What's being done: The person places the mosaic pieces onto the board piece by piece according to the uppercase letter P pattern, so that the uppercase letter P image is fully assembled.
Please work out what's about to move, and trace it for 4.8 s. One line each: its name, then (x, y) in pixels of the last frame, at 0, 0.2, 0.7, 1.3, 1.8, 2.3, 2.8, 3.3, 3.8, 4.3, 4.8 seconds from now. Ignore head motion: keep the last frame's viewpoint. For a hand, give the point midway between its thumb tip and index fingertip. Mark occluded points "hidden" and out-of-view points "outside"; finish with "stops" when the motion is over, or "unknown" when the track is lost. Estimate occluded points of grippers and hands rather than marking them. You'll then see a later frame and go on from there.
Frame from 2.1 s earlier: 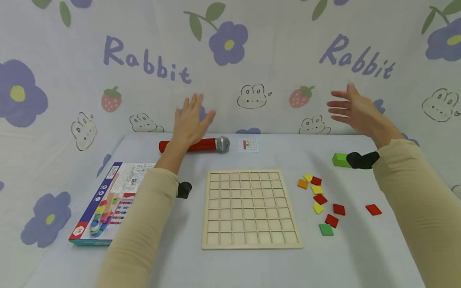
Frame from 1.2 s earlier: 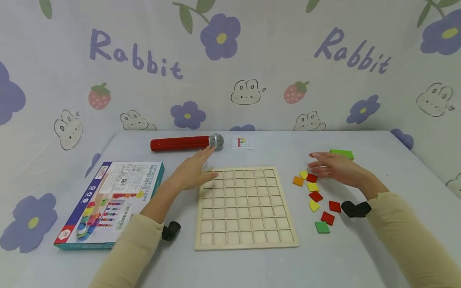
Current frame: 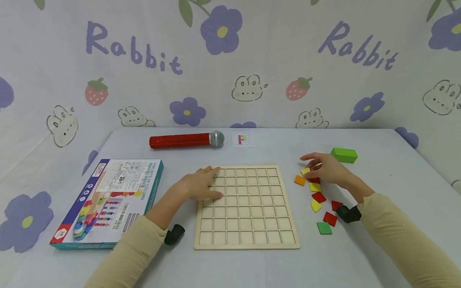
yellow square tile: (305, 171) (305, 171) (304, 165) (294, 165) (279, 168) (266, 172) (260, 176) (258, 178) stops
right hand: (299, 166) (299, 166) (300, 162) (291, 162) (278, 165) (267, 169) (261, 171) (260, 172) (260, 169) (273, 160) (289, 161)

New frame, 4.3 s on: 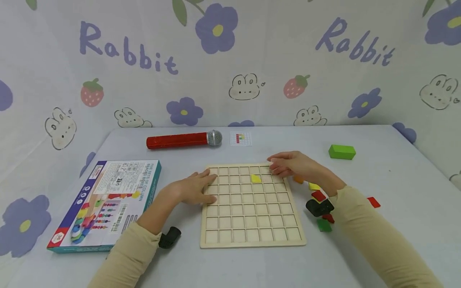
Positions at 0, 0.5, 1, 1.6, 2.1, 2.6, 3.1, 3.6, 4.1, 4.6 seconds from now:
orange square tile: (298, 180) (298, 180) (298, 178) (300, 176) (293, 173) (275, 169) (258, 172) (248, 177) stops
right hand: (271, 159) (287, 159) (293, 172) (293, 171) (292, 169) (276, 165) (260, 168) (252, 170) (249, 171) (256, 159)

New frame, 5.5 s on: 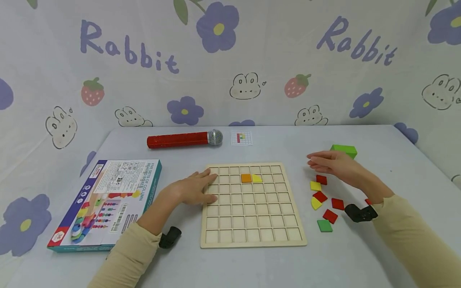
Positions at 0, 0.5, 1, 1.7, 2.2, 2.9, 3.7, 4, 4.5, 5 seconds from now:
red square tile: (321, 180) (321, 178) (326, 177) (314, 168) (282, 167) (246, 175) (235, 179) stops
right hand: (306, 157) (312, 170) (314, 173) (308, 165) (280, 164) (248, 169) (238, 173) (237, 171) (264, 161) (305, 161)

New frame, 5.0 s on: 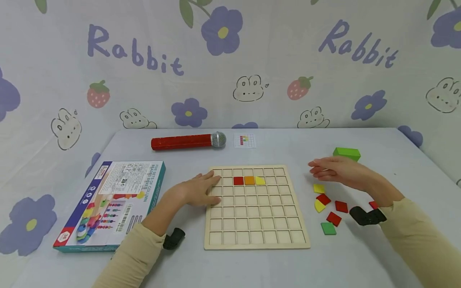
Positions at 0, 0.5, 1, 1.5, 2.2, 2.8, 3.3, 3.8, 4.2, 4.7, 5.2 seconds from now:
red square tile: (374, 205) (374, 205) (374, 205) (382, 208) (373, 201) (312, 184) (271, 183) (247, 186) (240, 189) stops
right hand: (309, 162) (342, 171) (361, 185) (366, 198) (359, 194) (308, 178) (271, 178) (250, 180) (244, 183) (245, 180) (276, 168)

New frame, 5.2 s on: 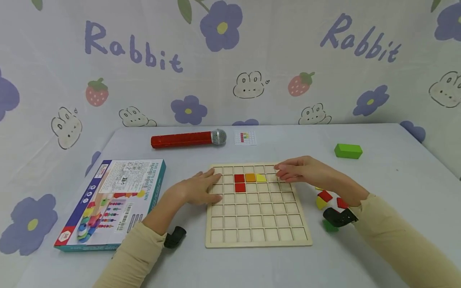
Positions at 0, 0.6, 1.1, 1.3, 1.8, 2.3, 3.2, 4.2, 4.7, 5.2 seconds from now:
red square tile: (342, 203) (342, 203) (342, 203) (343, 202) (346, 198) (329, 187) (258, 192) (242, 198) stops
right hand: (277, 166) (322, 174) (335, 188) (333, 193) (333, 194) (322, 181) (259, 186) (245, 188) (276, 178) (309, 186)

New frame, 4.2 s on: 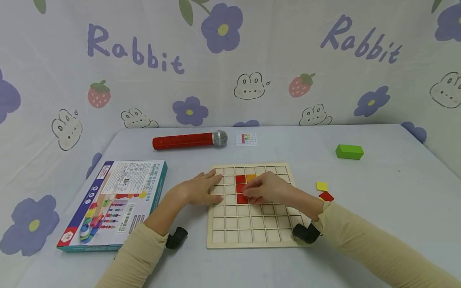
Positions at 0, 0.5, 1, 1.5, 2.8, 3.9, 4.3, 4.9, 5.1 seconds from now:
red square tile: (337, 216) (337, 216) (337, 216) (337, 216) (336, 202) (254, 207) (244, 208) stops
right hand: (246, 188) (277, 179) (310, 187) (325, 199) (327, 197) (255, 199) (247, 200) (247, 197) (259, 191)

